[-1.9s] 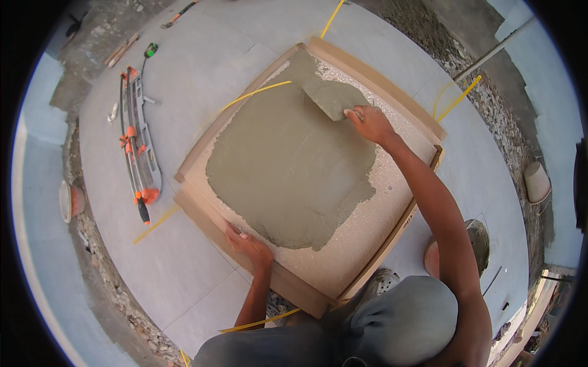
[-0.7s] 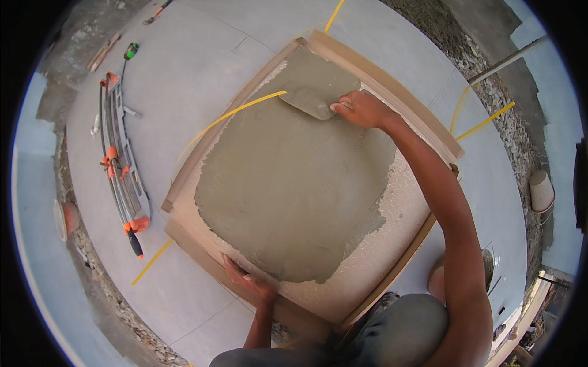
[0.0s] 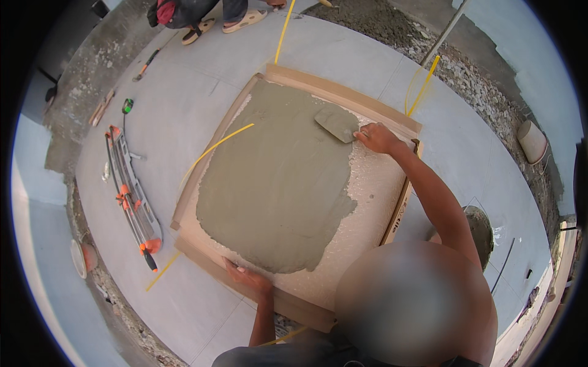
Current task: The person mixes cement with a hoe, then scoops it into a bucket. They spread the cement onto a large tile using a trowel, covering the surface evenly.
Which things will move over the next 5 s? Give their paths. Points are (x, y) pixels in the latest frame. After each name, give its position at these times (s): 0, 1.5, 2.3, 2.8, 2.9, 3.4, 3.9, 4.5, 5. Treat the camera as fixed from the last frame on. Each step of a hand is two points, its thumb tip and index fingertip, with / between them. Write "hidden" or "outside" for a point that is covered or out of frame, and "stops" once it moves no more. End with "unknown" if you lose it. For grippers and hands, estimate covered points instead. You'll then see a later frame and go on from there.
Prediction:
steel trowel with wooden handle: (342, 128) (381, 166) (367, 173) (379, 152) (350, 158) (367, 137) (287, 187) (354, 160) (365, 173)
left hand: (238, 269)/(224, 259) (230, 270)/(219, 260) (368, 297)/(376, 282) (374, 304)/(384, 288) (371, 305)/(380, 288) stops
right hand: (351, 140)/(358, 142) (378, 181)/(378, 188) (365, 191)/(363, 197) (369, 168)/(373, 170) (350, 174)/(354, 177) (370, 147)/(369, 160) (309, 193)/(312, 201) (370, 172)/(369, 180) (375, 190)/(374, 199)

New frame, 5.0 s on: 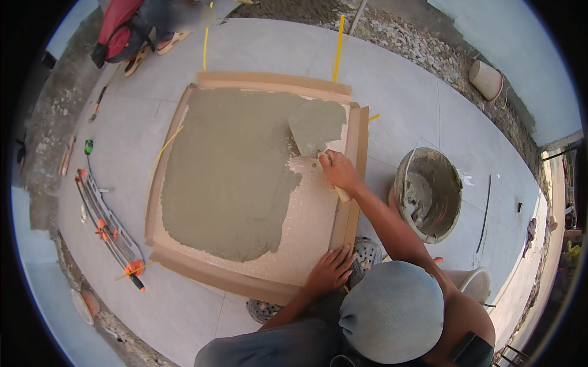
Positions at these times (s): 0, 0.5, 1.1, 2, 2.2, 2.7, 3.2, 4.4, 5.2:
steel trowel with wooden handle: (310, 142) (340, 125) (335, 136) (319, 174) (327, 176) (426, 168) (439, 221) (464, 228) (433, 279)
left hand: (350, 273)/(355, 254) (352, 273)/(357, 254) (350, 273)/(356, 254) (353, 275)/(355, 255) (354, 280)/(355, 258) (322, 267)/(328, 250) (406, 152)/(387, 145) (413, 154)/(405, 155) (410, 154)/(405, 158)
right hand: (323, 156)/(327, 165) (340, 135)/(339, 146) (337, 151)/(338, 163) (325, 199)/(331, 199) (333, 200)/(338, 202) (434, 205)/(427, 221) (444, 246)/(441, 258) (441, 257)/(449, 250) (419, 302)/(426, 296)

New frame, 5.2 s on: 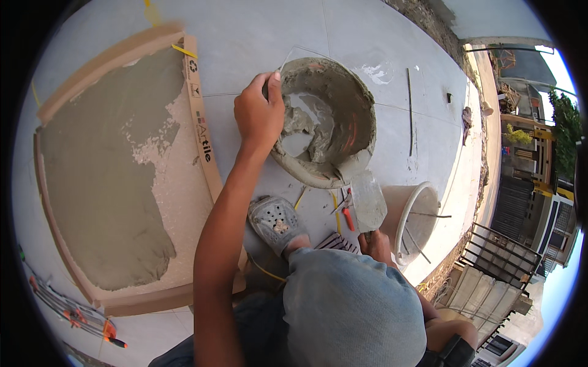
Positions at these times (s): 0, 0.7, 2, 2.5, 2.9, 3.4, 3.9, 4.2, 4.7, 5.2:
steel trowel with wooden handle: (368, 206) (364, 146) (365, 182) (385, 173) (184, 126) (158, 149) (172, 213) (162, 173) (148, 164) (138, 193)
orange cement bucket: (322, 123) (324, 123) (343, 133) (320, 128) stops
left hand: (280, 74)/(277, 78) (284, 73)/(280, 79) (338, 111)/(328, 91) (272, 78)/(290, 86) (190, 268)/(189, 257) (264, 242)/(246, 219) (281, 235)/(266, 215) (278, 235)/(262, 213) (277, 236)/(261, 213) (274, 238)/(258, 215)
right hand: (361, 235)/(367, 226) (374, 178)/(369, 198) (387, 186)/(397, 188) (391, 177)/(388, 186) (222, 184)/(225, 174) (193, 182)/(198, 178) (201, 219)/(212, 213) (191, 190)/(205, 187) (171, 183)/(187, 179) (158, 185)/(177, 184)

